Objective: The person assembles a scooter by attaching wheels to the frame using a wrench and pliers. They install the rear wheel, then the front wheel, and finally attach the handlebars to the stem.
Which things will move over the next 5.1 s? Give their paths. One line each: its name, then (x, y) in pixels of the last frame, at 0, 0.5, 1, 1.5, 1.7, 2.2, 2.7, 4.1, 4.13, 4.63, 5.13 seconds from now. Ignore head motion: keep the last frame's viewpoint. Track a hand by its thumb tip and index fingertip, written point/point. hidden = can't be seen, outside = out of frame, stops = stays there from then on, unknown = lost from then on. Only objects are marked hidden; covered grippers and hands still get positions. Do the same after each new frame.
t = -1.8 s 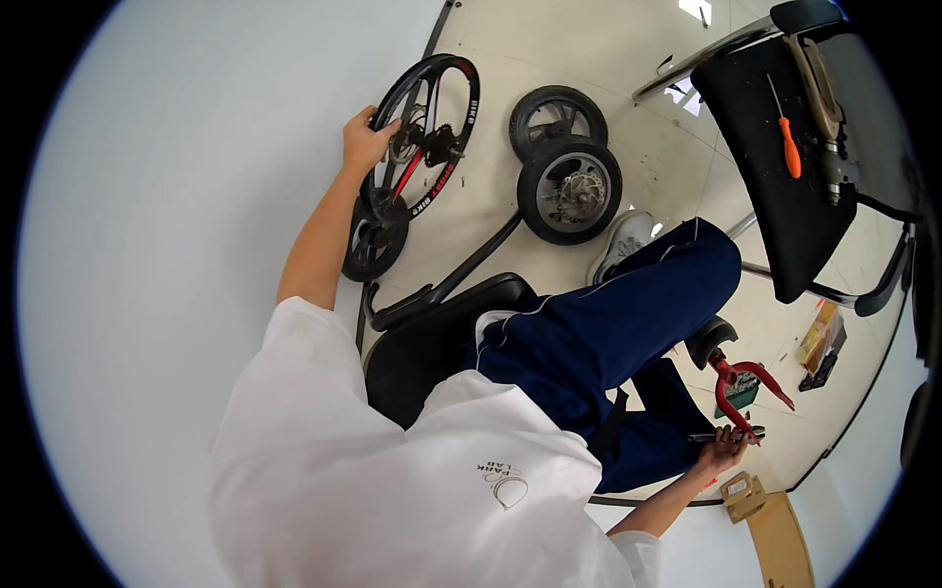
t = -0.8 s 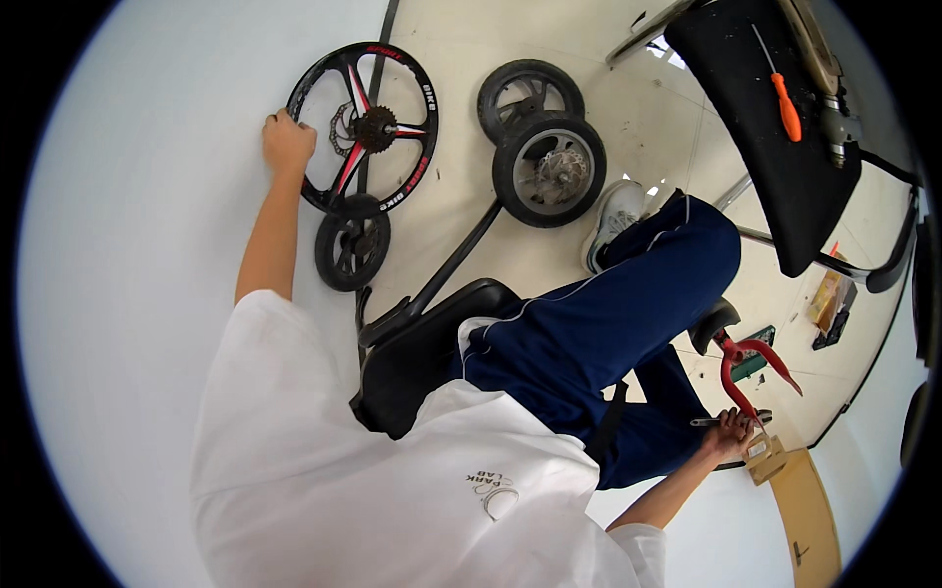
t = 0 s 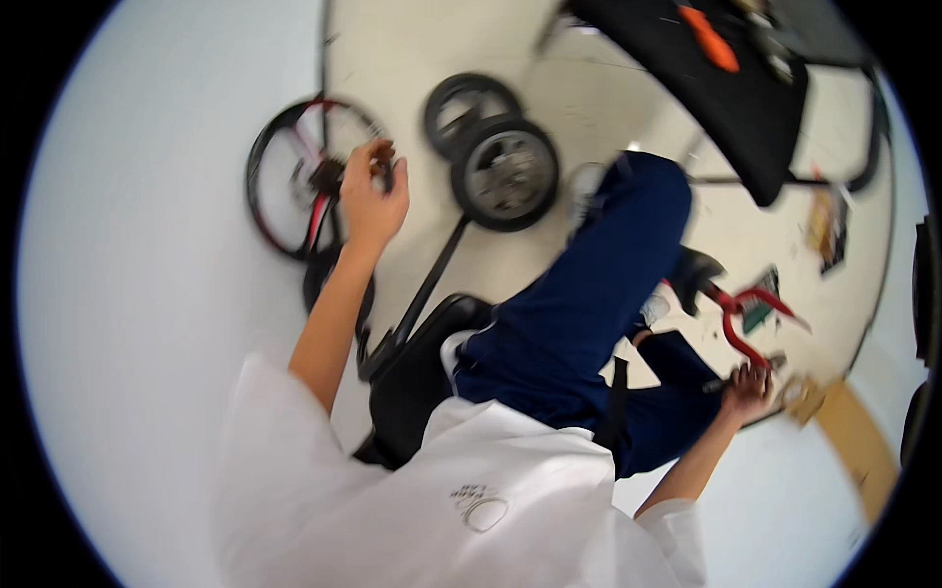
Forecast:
red bike frame with saddle and handlebar: (723, 300) (724, 294) (701, 283) (708, 269) (702, 268) (706, 272) (718, 285) (779, 311) (779, 310) (730, 248) (725, 298)
adjustable wrench: (742, 376) (737, 358) (735, 387) (693, 409) (630, 380) (598, 347) hidden hidden hidden hidden hidden
left hand: (400, 161)/(388, 145) (697, 272)/(687, 233) (684, 248)/(683, 227) (692, 275)/(698, 260) (701, 264)/(700, 252) (706, 272)/(703, 259) (718, 277)/(717, 271) (785, 269)/(759, 217) (785, 272)/(764, 229) (777, 274)/(771, 239) (675, 328)/(713, 278)
right hand: (771, 377)/(762, 365) (755, 358)/(745, 351) (752, 388)/(747, 378) (709, 409)/(704, 409) (634, 374)/(628, 375) (595, 341)/(591, 347) (640, 362)/(635, 356) (792, 279)/(783, 281) (786, 276)/(778, 279) (747, 259)/(745, 255) (726, 274)/(725, 257)

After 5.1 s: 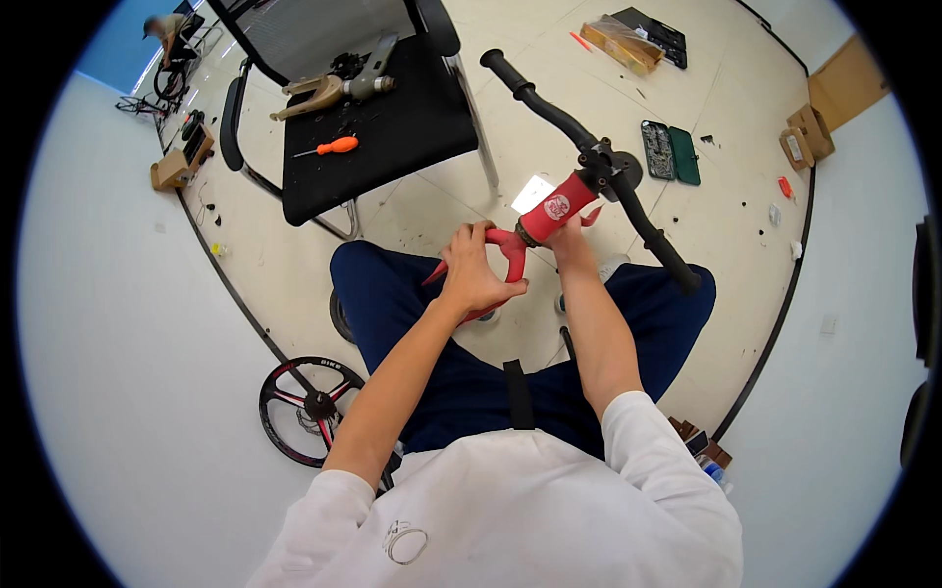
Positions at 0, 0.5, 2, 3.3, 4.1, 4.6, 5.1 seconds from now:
red bike frame with saddle and handlebar: (559, 210) (543, 227) (587, 217) (558, 200) (558, 204) (554, 220) (556, 227)
left hand: (518, 282)/(490, 227) (516, 295)/(482, 246) (563, 225)/(558, 239) (565, 149)/(558, 151) (562, 132)/(558, 138) (538, 167)/(538, 186) (525, 287)/(508, 297)
right hand: (565, 193)/(548, 187) (548, 219)/(530, 214) (619, 208)/(606, 238) (596, 150)/(594, 152) (593, 145)/(598, 148) (595, 190)/(582, 198) (548, 279)/(544, 299)

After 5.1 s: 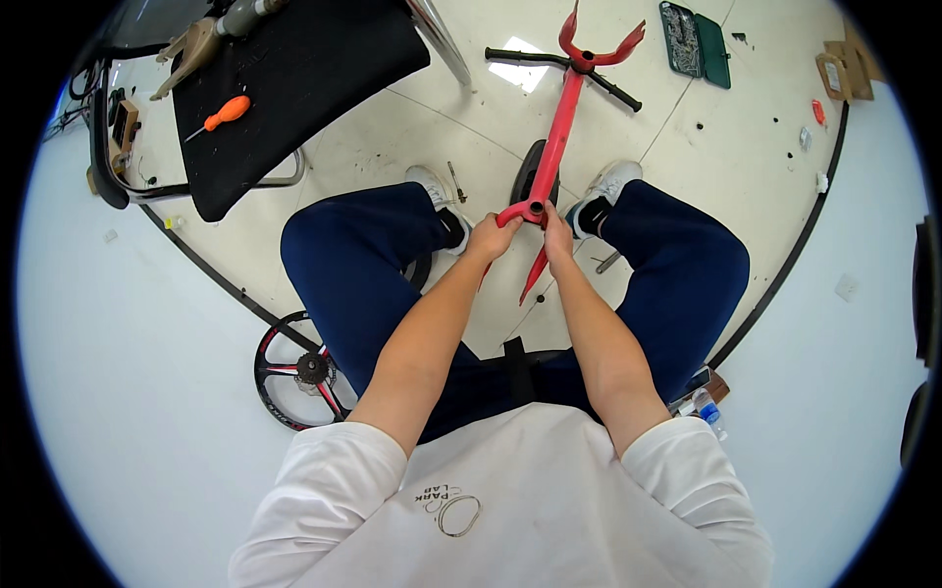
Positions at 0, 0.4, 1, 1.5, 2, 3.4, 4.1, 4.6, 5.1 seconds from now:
red bike frame with saddle and handlebar: (558, 140) (555, 137) (567, 141) (554, 144) (555, 153) (577, 82) (547, 139) (560, 120) (560, 120)
small black spoked wheel with gray tire: (312, 254) (312, 254) (312, 254) (312, 254) (312, 254) (308, 246) (206, 364) (658, 165) (452, 181)
left hand: (520, 215)/(499, 222) (521, 213)/(506, 212) (541, 253)/(516, 236) (514, 228)/(512, 213) (329, 319)/(340, 306) (346, 256)/(347, 261) (234, 347)/(216, 353) (552, 115)/(471, 81) (532, 201)/(487, 178)
right hand: (548, 202)/(543, 220) (530, 202)/(551, 202) (553, 224)/(575, 214) (513, 241)/(519, 237) (521, 230)/(525, 226) (605, 255)/(613, 242) (516, 231)/(516, 225) (621, 195)/(609, 173) (556, 190)/(552, 176)

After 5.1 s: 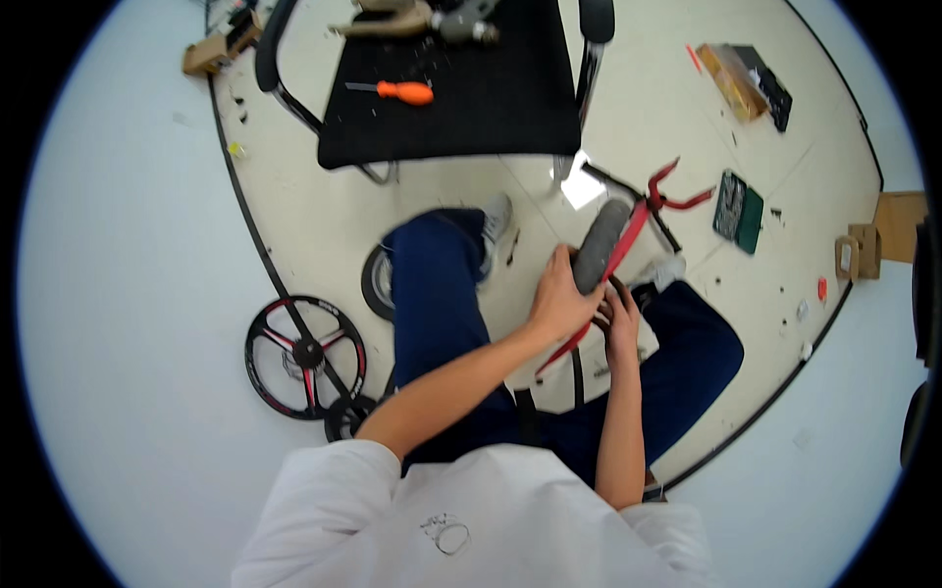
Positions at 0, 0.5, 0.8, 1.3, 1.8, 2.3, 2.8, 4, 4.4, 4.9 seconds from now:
small black spoked wheel with gray tire: (601, 245) (553, 255) (545, 194) (533, 241) (671, 223) (640, 201) (659, 169) (619, 235) (667, 183) (667, 183)
metal axle bolt with nuts: (512, 247) (512, 247) (511, 248) (511, 249) (651, 207) (694, 203) (719, 202) (702, 195) (687, 202) (667, 177)
left hand: (602, 289)/(577, 260) (586, 301)/(573, 267) (512, 267)/(497, 232) (503, 285)/(489, 253) (579, 192)/(560, 173) (597, 198)/(579, 175) (615, 177)/(594, 153) (584, 267)/(577, 236) (656, 167)/(653, 181) (655, 145)/(652, 147)
right hand: (611, 291)/(607, 281) (592, 301)/(582, 298) (511, 275)/(509, 275) (500, 254)/(504, 256) (648, 205)/(643, 206) (696, 198)/(685, 205) (730, 200)/(712, 203) (715, 203)/(694, 173) (695, 188)/(674, 181) (686, 190)/(674, 192)

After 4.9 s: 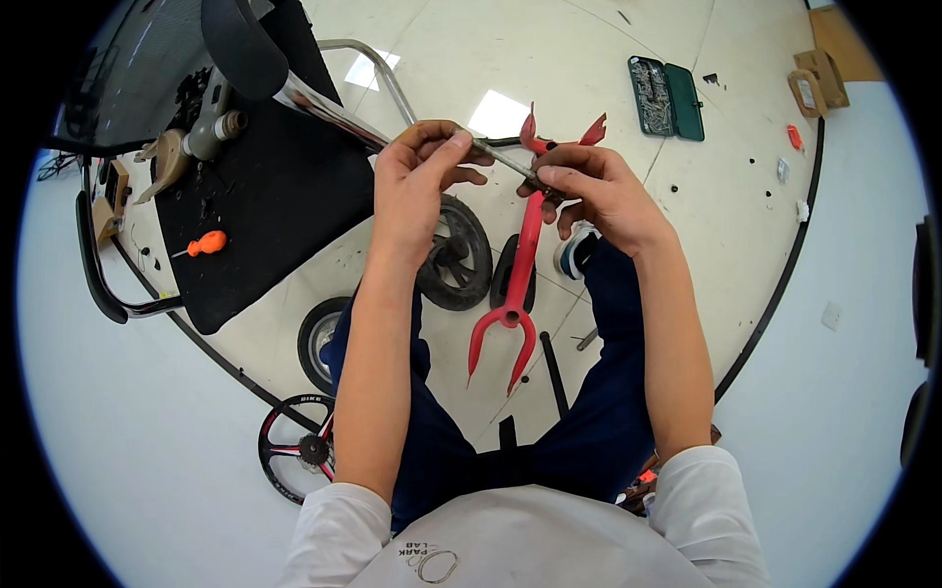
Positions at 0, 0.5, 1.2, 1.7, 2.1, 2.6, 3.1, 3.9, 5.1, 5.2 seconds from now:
metal axle bolt with nuts: (508, 162) (509, 145) (532, 139) (530, 152) (534, 151) (538, 156) (544, 160) (621, 125) (572, 111) (572, 111)
left hand: (462, 133)/(466, 132) (457, 133)/(464, 131) (485, 144)/(490, 133) (500, 154)/(510, 147) (505, 155)/(512, 145) unknown
right hand: (544, 168)/(533, 172) (561, 159)/(554, 144) (591, 125)/(580, 145) (596, 122)/(585, 163) (594, 127)/(583, 160) (598, 123)/(590, 174) (591, 134)/(581, 169) (637, 126)/(631, 133) (614, 104)/(609, 107) (617, 102)/(611, 105)

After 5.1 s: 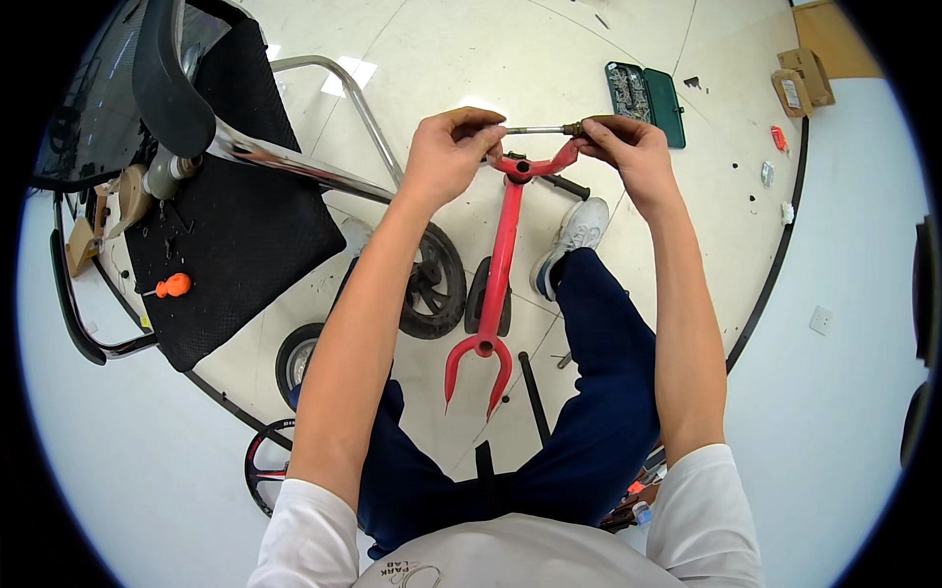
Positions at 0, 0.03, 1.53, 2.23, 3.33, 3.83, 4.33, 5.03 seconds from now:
metal axle bolt with nuts: (542, 131) (542, 131) (550, 130) (550, 132) (536, 145) (526, 143) (506, 162) (527, 158)
left hand: (501, 133)/(502, 129) (503, 133)/(504, 129) (504, 133)/(509, 145) (504, 134)/(509, 142) (515, 158)/(510, 152) (506, 150)/(503, 155) (484, 169)/(483, 156) (497, 168)/(499, 173)
right hand: (588, 121)/(583, 123) (591, 119)/(586, 121) (596, 119)/(592, 129) (595, 115)/(588, 129) (569, 116)/(590, 162) (558, 109)/(568, 156) (531, 134)/(556, 174) (555, 118)/(565, 164)

